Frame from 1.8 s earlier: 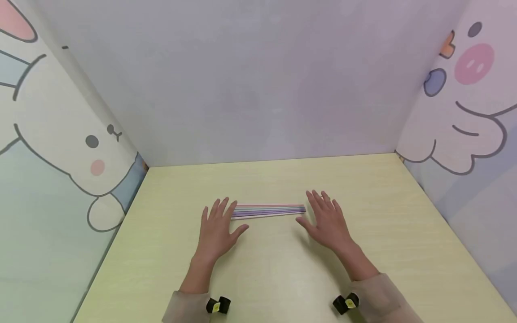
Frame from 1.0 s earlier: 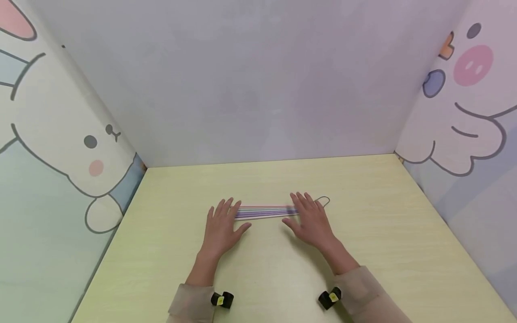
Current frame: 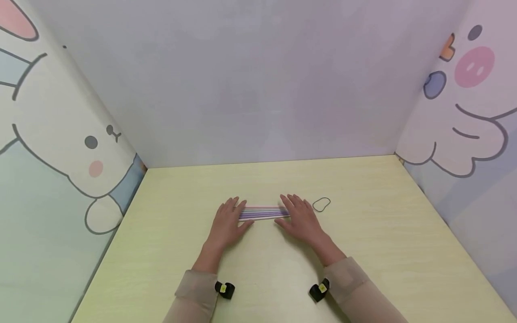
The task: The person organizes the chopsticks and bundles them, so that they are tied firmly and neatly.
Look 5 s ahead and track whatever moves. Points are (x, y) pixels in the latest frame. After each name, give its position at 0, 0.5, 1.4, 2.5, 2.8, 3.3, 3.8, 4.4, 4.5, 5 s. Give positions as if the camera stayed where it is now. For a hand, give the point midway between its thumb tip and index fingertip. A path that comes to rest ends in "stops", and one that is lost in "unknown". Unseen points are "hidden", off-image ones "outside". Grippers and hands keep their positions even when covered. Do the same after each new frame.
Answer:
right hand: (279, 210) (274, 210) (273, 216) (271, 218) (272, 218) (274, 218) stops

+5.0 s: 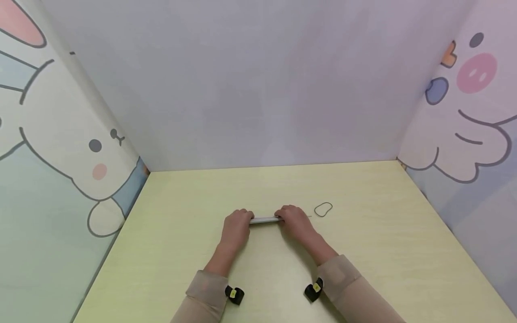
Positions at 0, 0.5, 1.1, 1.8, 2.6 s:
left hand: (249, 223) (248, 226) (243, 217) (244, 207) (247, 211)
right hand: (278, 222) (281, 222) (285, 217) (293, 192) (296, 189)

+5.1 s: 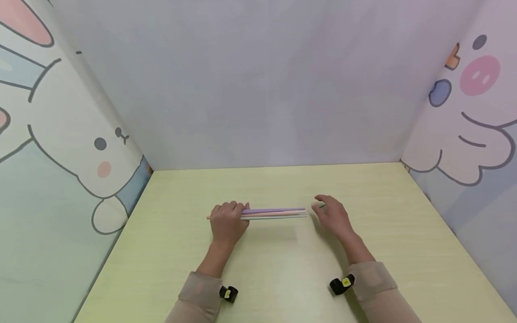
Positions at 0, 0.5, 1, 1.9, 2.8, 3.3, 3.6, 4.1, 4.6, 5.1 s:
dark elastic band: (322, 208) (322, 208) (323, 209) (323, 206) (307, 204) (298, 207) (293, 209) (289, 210) (290, 213) (284, 217)
right hand: (317, 204) (324, 205) (334, 209) (334, 202) (313, 199) (303, 205) (297, 214) (294, 221) (290, 226) (277, 235)

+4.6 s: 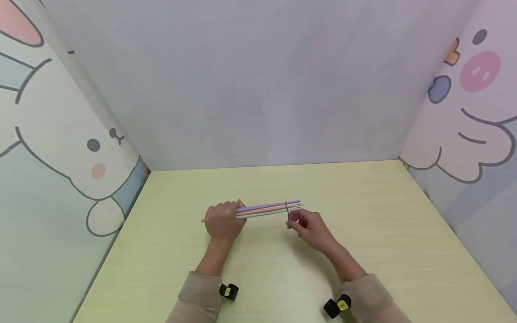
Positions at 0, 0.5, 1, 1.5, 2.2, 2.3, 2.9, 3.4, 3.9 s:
right hand: (289, 226) (276, 236) (295, 224) (284, 220) (304, 218) (305, 219) (291, 217) (296, 223) (298, 221)

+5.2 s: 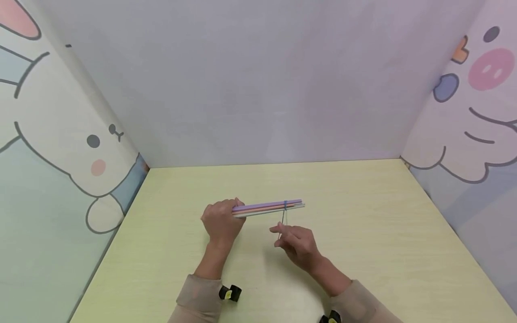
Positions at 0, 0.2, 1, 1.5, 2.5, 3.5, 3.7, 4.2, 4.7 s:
dark elastic band: (285, 214) (285, 213) (288, 210) (289, 212) (295, 218) (292, 219) (292, 220) (286, 216) (288, 220)
right hand: (274, 238) (281, 235) (286, 218) (294, 220) (296, 219) (293, 225) (293, 225) (292, 220) (287, 225)

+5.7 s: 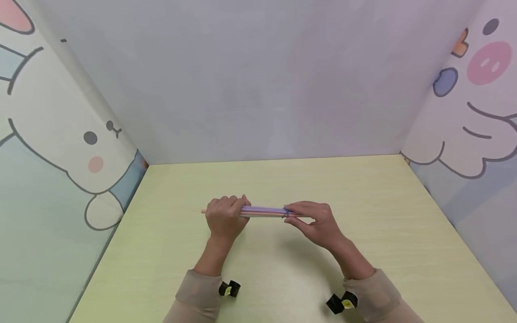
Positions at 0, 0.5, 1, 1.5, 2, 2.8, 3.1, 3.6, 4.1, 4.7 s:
bunch of pastel chopsticks: (259, 212) (259, 211) (262, 213) (264, 212) (262, 214) (265, 213) (269, 215) (269, 215) (277, 217) (266, 211)
dark elastic band: (287, 213) (285, 211) (283, 213) (284, 213) (276, 215) (270, 213) (275, 215) (269, 215) (272, 216) (264, 211)
left hand: (239, 204) (239, 205) (242, 205) (245, 205) (243, 206) (248, 207) (252, 208) (252, 209) (260, 210) (250, 204)
right hand: (286, 218) (286, 217) (284, 219) (281, 219) (283, 220) (277, 220) (273, 220) (274, 221) (269, 222) (287, 211)

